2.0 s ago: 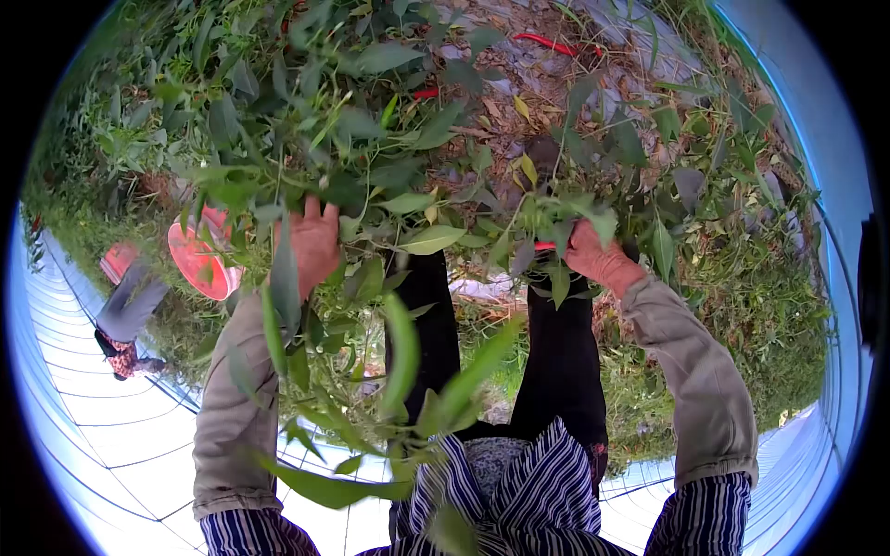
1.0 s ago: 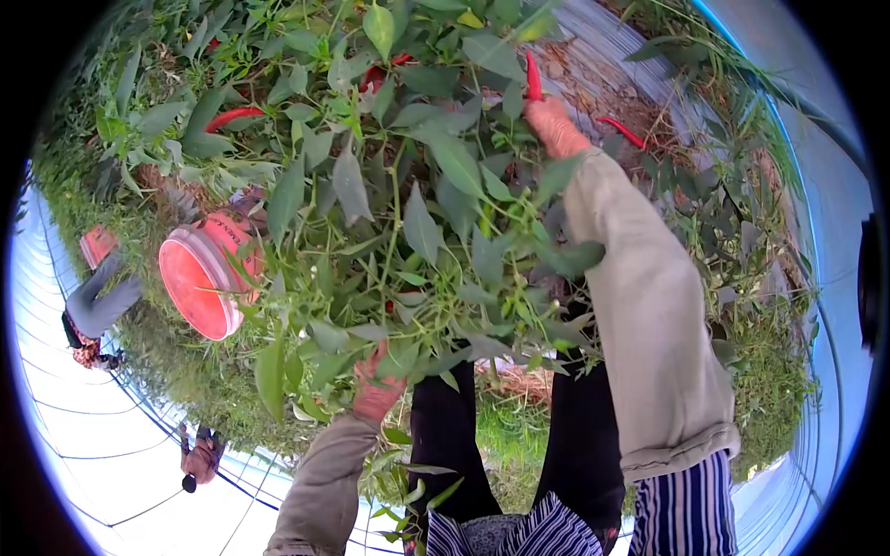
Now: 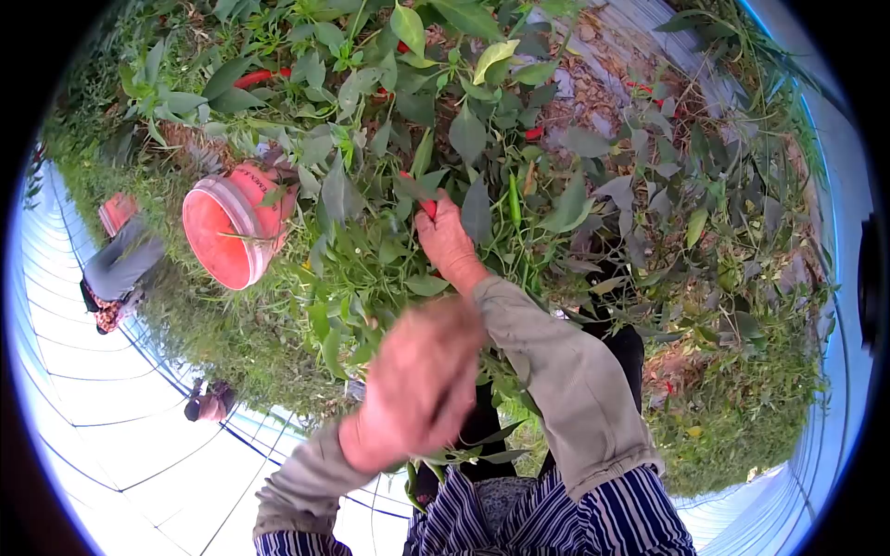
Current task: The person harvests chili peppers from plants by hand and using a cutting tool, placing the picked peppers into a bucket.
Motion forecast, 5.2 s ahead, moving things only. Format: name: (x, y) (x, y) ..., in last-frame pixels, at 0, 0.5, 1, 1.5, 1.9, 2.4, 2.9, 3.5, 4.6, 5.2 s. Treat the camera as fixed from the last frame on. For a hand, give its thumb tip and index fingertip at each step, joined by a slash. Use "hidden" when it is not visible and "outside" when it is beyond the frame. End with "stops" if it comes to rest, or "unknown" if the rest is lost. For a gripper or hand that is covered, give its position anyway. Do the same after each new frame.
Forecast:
bunch of red chili peppers: (423, 199) (515, 201) (507, 188) (590, 239) (642, 322) (528, 134) (525, 152) (539, 80) (584, 113) (526, 391)
left hand: (472, 357)/(483, 323) (456, 204)/(436, 170) (500, 244)/(490, 194) (474, 259)/(478, 231) (459, 248)/(458, 234) (458, 239)/(460, 227) (465, 233)/(464, 216) (467, 246)/(467, 218) (485, 235)/(484, 202) (531, 365)/(537, 303)
right hand: (419, 214)/(430, 201) (488, 191)/(486, 187) (516, 203)/(532, 199) (560, 239)/(558, 239) (593, 327)/(597, 335) (542, 138)/(536, 133) (550, 161)/(551, 153) (530, 56)/(526, 59) (549, 162)/(556, 131) (493, 415)/(513, 376)

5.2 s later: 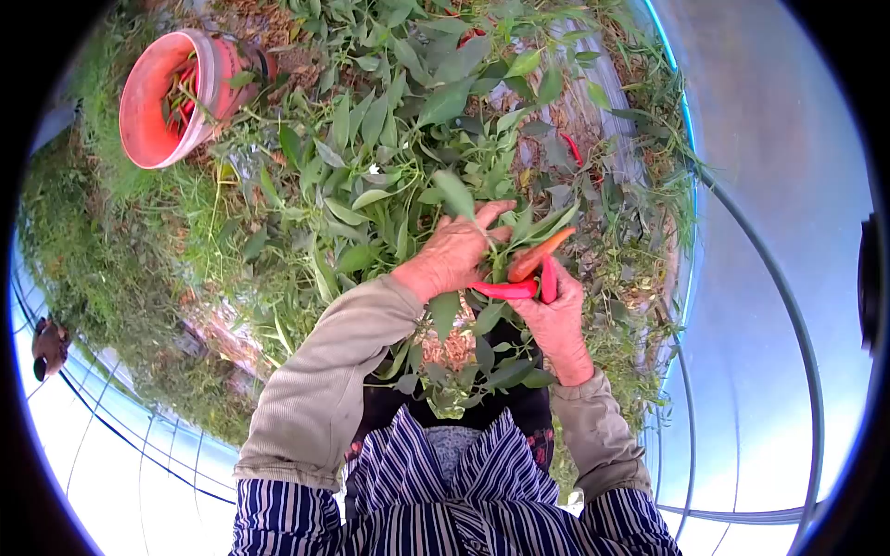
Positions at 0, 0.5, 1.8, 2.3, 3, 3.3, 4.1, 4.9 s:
bunch of red chili peppers: (531, 271) (572, 278) (596, 322) (575, 384) (186, 457) (64, 204) hidden hidden
left hand: (492, 281)/(508, 234) (490, 268)/(519, 241) (535, 341)/(547, 265) (483, 369)/(479, 364) (328, 435)/(320, 399) (241, 396)/(239, 374) (222, 327)/(224, 320) (264, 443)/(271, 439)
right hand: (501, 291)/(517, 263) (567, 266)/(569, 251) (573, 311)/(583, 300) (595, 348)/(584, 342) (159, 439)/(175, 412) (52, 211)/(76, 190) (376, 279)/(385, 244) (356, 269)/(375, 267)

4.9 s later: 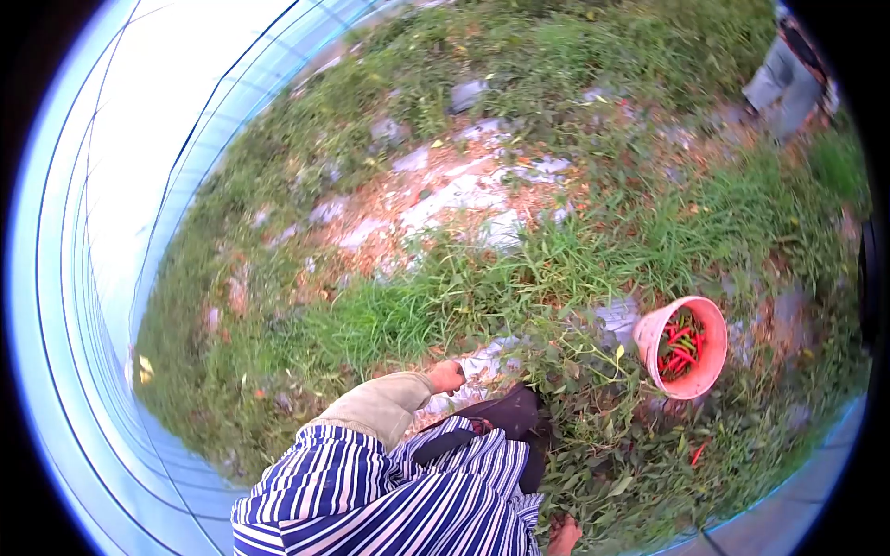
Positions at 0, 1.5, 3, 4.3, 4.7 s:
left hand: (464, 379)/(463, 383) (491, 309)/(492, 310) (508, 277)/(505, 277) (520, 278)/(518, 283) (520, 235)/(522, 247)
right hand: (569, 517)/(563, 516) (575, 491)/(574, 491) (532, 483)/(534, 480) (542, 475)/(542, 473) (554, 489)/(553, 482)

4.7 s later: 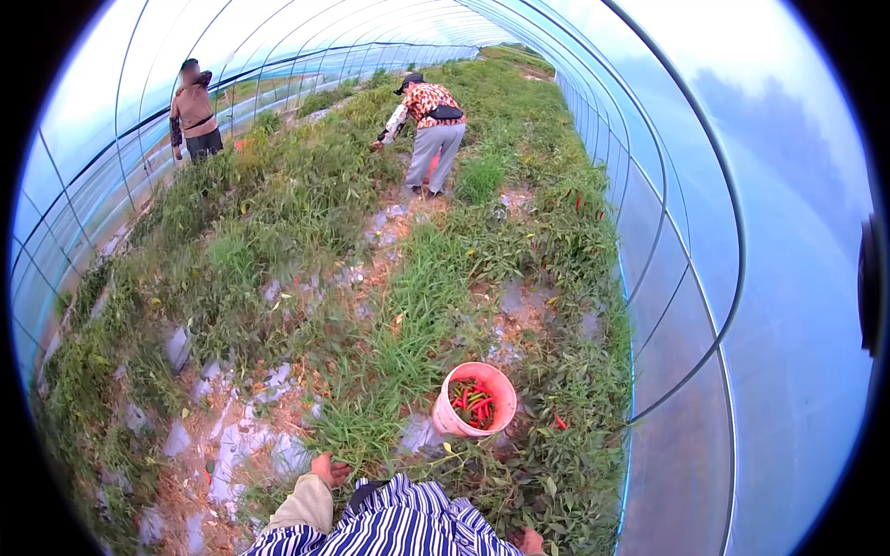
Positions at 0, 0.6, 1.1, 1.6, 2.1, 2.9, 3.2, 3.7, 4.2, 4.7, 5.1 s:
left hand: (330, 451)/(335, 456) (340, 461)/(346, 463) (350, 464)/(357, 468) (355, 470)/(358, 472) (359, 472)/(365, 474) (367, 473)/(369, 475) (370, 476)/(372, 477) (394, 484)/(398, 486) (410, 488)/(413, 491) (403, 503)/(405, 506) (396, 494)/(397, 494)
right hand: (520, 526)/(515, 526) (522, 527)/(516, 527) (523, 527)/(517, 528) (524, 531)/(518, 532) (525, 534)/(519, 535) (526, 531)/(518, 532) (529, 530)/(522, 532) (556, 518)/(549, 519) (572, 513)/(570, 518) (580, 520)/(572, 522) (570, 523)/(563, 525)

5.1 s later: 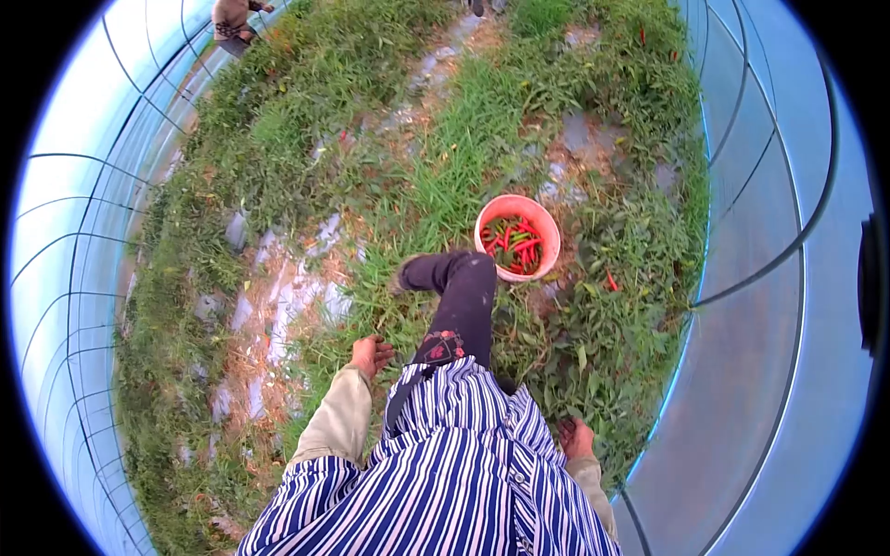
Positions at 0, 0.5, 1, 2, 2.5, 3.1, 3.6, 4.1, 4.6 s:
pink plastic bucket: (516, 238) (516, 238) (516, 238) (534, 237) (577, 167) (545, 152) hidden hidden hidden
left hand: (377, 338)/(383, 338) (423, 266)/(428, 270) (412, 213)/(411, 219) (507, 228)/(505, 228) (566, 145)/(567, 154) (546, 155)/(547, 162) (498, 304)/(494, 296) (517, 321)/(516, 318) (505, 329)/(505, 326)
right hand: (573, 416)/(567, 416) (581, 402)/(574, 402) (535, 284)/(531, 290) (500, 329)/(495, 328) (500, 310)/(495, 311) (514, 290)/(512, 290) (545, 289)/(539, 290) (495, 270)/(495, 270) (449, 334)/(452, 335)

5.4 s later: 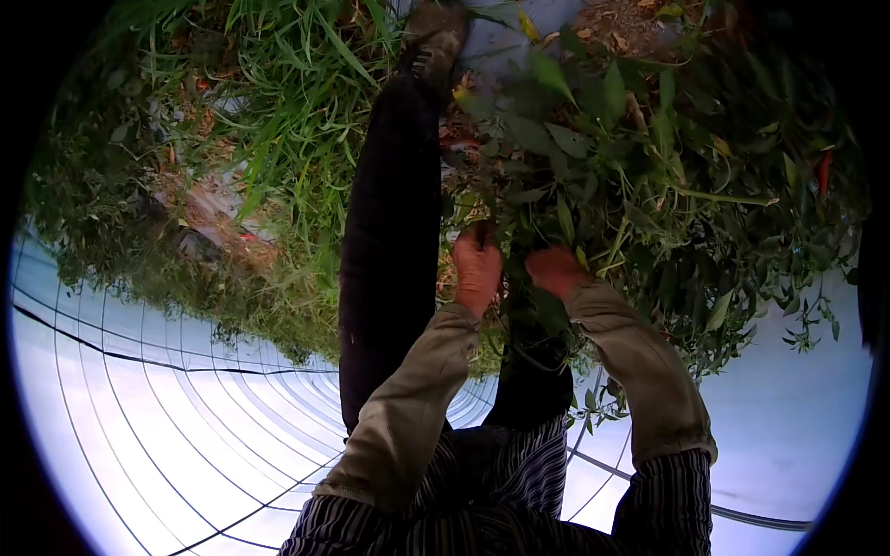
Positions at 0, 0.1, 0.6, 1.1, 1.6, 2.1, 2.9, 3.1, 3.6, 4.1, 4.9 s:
curved red chili pepper: hidden hidden hidden hidden hidden hidden hidden hidden (679, 223) (679, 223) (658, 209)
left hand: (487, 230)/(489, 224) (489, 208)/(492, 207) (533, 257)/(528, 233) (532, 274)/(525, 275) (519, 233)/(512, 230) (498, 141)/(489, 133) (636, 243)/(635, 235) (609, 247)/(619, 239) (631, 237)/(637, 225) (603, 260)/(603, 250) (608, 278)/(618, 266)
right hand: (535, 269)/(540, 276) (546, 275)/(550, 281) (541, 269)/(537, 247) (525, 268)/(524, 263) (539, 248)/(542, 241) (517, 264)/(519, 261) (648, 240)/(645, 227) (601, 276)/(614, 251) (571, 272)/(585, 249) (654, 282)/(650, 278) (640, 206)/(640, 201)

